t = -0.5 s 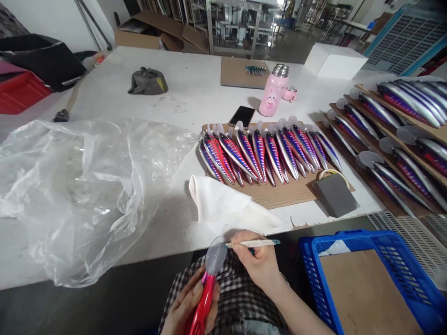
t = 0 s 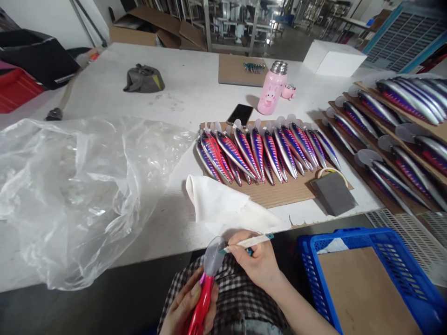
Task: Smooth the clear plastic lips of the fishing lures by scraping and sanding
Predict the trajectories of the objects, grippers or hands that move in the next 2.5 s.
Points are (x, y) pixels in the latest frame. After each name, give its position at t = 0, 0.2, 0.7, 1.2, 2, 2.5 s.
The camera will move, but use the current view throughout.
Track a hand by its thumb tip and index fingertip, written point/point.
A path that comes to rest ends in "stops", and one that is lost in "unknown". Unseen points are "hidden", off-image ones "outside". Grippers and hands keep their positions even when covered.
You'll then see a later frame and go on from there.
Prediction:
white and teal scraping knife: (249, 242) (252, 241) (253, 244) (250, 244) (253, 284) (254, 281)
right hand: (233, 245)/(230, 249) (236, 241)/(232, 242) (234, 244)/(232, 247) (233, 246)/(230, 248) (234, 270)/(227, 270) (235, 267)/(228, 267)

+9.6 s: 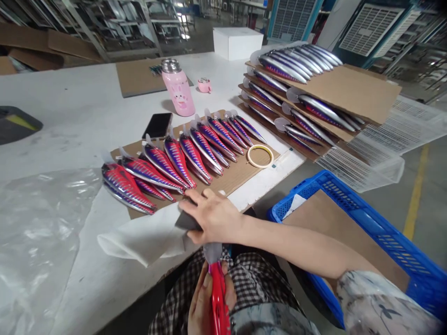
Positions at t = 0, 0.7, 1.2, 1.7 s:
gray and green sanding sponge: (190, 221) (191, 231) (187, 229) (187, 229)

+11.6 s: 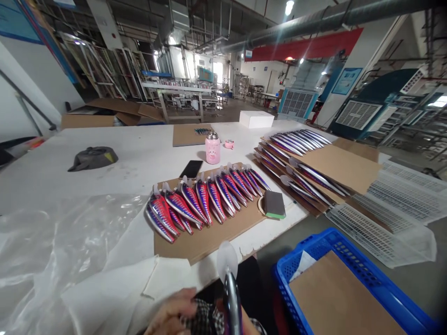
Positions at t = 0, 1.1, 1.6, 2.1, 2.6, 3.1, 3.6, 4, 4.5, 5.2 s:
red and silver fishing lure with clear lip: hidden (219, 325) (219, 315) (189, 327) outside outside outside (167, 334) outside (176, 333)
gray and green sanding sponge: (275, 205) (275, 205) (275, 205) (275, 205) (274, 205) (260, 216) (187, 295) (189, 290) (191, 289) (189, 310)

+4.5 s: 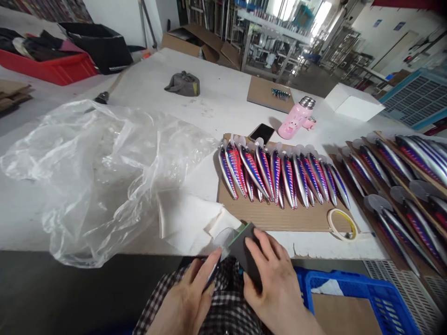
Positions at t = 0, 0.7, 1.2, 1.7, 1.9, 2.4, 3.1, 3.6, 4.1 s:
red and silver fishing lure with clear lip: (213, 270) (220, 271) (221, 270) (221, 272) (221, 272) (220, 271) (217, 270) (215, 277) (212, 285)
gray and green sanding sponge: (246, 251) (242, 269) (243, 272) (243, 274) (243, 275) (243, 272) (246, 259) (398, 248) (405, 249)
left hand: (203, 281)/(219, 250) (213, 283)/(219, 250) (212, 282)/(218, 251) (211, 283)/(217, 252) (212, 286)/(220, 252) (213, 283)/(218, 252) (208, 287)/(215, 259) unknown
right hand: (248, 281)/(240, 246) (235, 288)/(238, 259) (237, 288)/(238, 260) (237, 288)/(239, 261) (239, 291)/(240, 262) (239, 291)/(239, 261) (236, 288)/(237, 257) (375, 247)/(386, 237) (244, 234)/(245, 219)

